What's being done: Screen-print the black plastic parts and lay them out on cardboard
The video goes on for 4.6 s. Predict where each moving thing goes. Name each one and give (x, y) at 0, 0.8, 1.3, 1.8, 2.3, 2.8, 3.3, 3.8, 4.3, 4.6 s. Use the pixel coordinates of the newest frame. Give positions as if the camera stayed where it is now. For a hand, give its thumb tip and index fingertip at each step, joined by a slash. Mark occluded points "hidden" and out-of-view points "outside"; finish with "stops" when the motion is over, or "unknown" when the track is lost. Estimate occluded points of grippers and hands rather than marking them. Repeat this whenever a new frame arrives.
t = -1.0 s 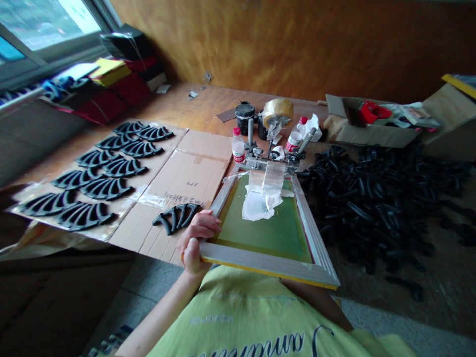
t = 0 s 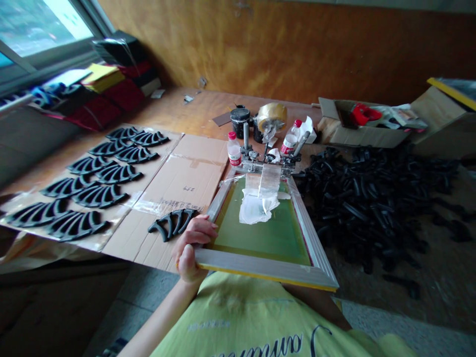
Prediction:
screen-printing frame with green mesh: (260, 226) (261, 225) (264, 224) (273, 218) (278, 174) (281, 177) (265, 211) (257, 228) (252, 227) (252, 227)
small ink-covered squeegee: (270, 181) (270, 181) (270, 181) (270, 181) (270, 181) (270, 181) (270, 181) (262, 204) (260, 210) (255, 213)
black plastic handle: hidden hidden hidden hidden (275, 223) (255, 221) (260, 222) hidden hidden hidden
left hand: (190, 247)/(211, 246) (190, 248)/(209, 247) (189, 247)/(208, 247) (179, 215)/(201, 225) (176, 117)/(200, 150) (177, 119)/(205, 151) unknown

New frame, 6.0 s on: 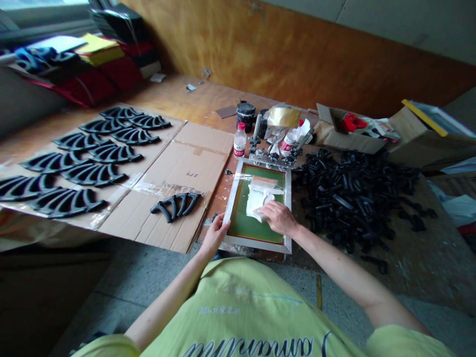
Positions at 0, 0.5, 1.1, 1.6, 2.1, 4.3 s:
screen-printing frame with green mesh: (260, 206) (274, 189) (294, 151) stops
small ink-covered squeegee: (261, 211) (277, 154) stops
nested bunch of black plastic handles: (177, 204) (177, 204) (177, 204) (177, 204) (185, 204) (185, 125)
black plastic handle: hidden hidden (235, 217) (152, 220) (159, 208) (171, 123)
black plastic handle: hidden hidden (304, 231) (301, 232) (280, 210) (256, 200)
left hand: (231, 220)/(229, 214) (217, 177)/(231, 178) (246, 213)/(250, 221) (159, 218)/(168, 228) (171, 212)/(160, 213) (198, 144)/(194, 139)
right hand: (263, 213)/(258, 212) (303, 172)/(302, 170) (249, 219)/(246, 219) (309, 236)/(301, 231) (286, 215)/(281, 206) (263, 206)/(260, 204)

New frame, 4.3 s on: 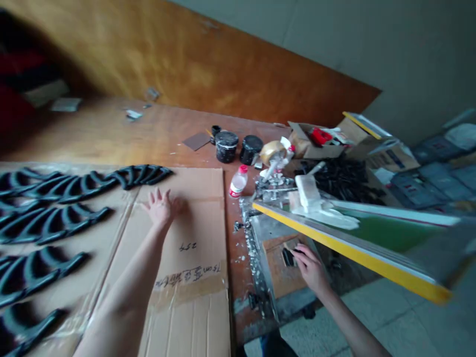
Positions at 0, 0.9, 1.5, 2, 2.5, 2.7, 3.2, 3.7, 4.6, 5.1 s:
screen-printing frame with green mesh: (350, 226) (331, 268) (300, 262) (300, 262) (361, 269) (391, 228) (440, 255) (440, 255) (440, 255) (402, 279)
small ink-covered squeegee: (308, 192) (308, 192) (315, 258) (350, 302) (422, 275) stops
black plastic handle: (292, 256) hidden hidden hidden hidden (346, 286) (340, 317) outside stops
black plastic handle: hidden hidden hidden hidden hidden hidden hidden (335, 237) (288, 256) (300, 259)
left hand: (179, 198)/(170, 191) (300, 280)/(284, 266) (270, 281)/(255, 264) (274, 282)/(256, 264) (300, 270)/(290, 257) (305, 232)/(292, 219) (278, 281)/(277, 289) unknown
right hand: (298, 258)/(290, 253) (325, 236)/(316, 232) (301, 254)/(298, 253) (307, 270)/(303, 271) (327, 210)/(321, 208) (302, 248)/(305, 245) (310, 271)/(310, 269) (340, 242)/(336, 235) (291, 275)/(282, 257) (330, 224)/(322, 220)

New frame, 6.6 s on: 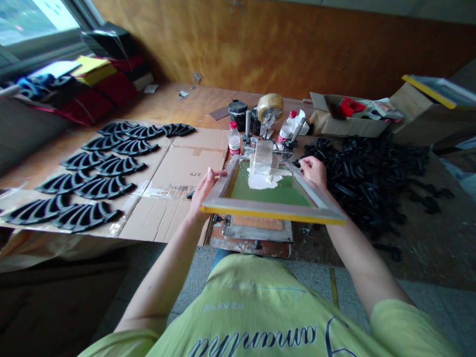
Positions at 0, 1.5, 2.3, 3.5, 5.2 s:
screen-printing frame with green mesh: (268, 188) (281, 137) (281, 137) (274, 164) (259, 202)
small ink-covered squeegee: (263, 158) hidden (255, 186) (266, 143) hidden
black plastic handle: hidden (261, 203) hidden (182, 207) (182, 207)
left hand: (211, 170)/(226, 176) (210, 150)/(216, 155) (232, 212)/(228, 205) (209, 149)/(225, 153) (208, 138)/(219, 142)
right hand: (297, 160)/(295, 162) (270, 205)/(262, 201) (260, 193)/(258, 190) (289, 176)/(290, 179) (276, 195)/(274, 190)

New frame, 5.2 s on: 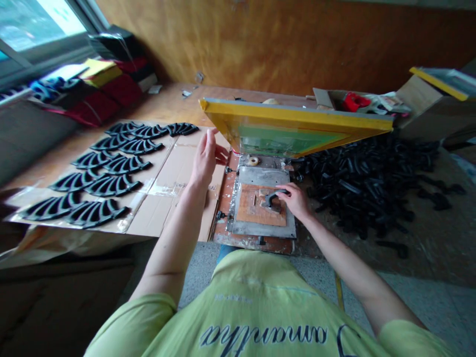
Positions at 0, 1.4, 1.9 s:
left hand: (211, 133)/(222, 138) (234, 206)/(231, 199) (236, 206)/(231, 199)
right hand: (279, 191)/(277, 186) (269, 201)/(263, 202) (261, 202)/(258, 198)

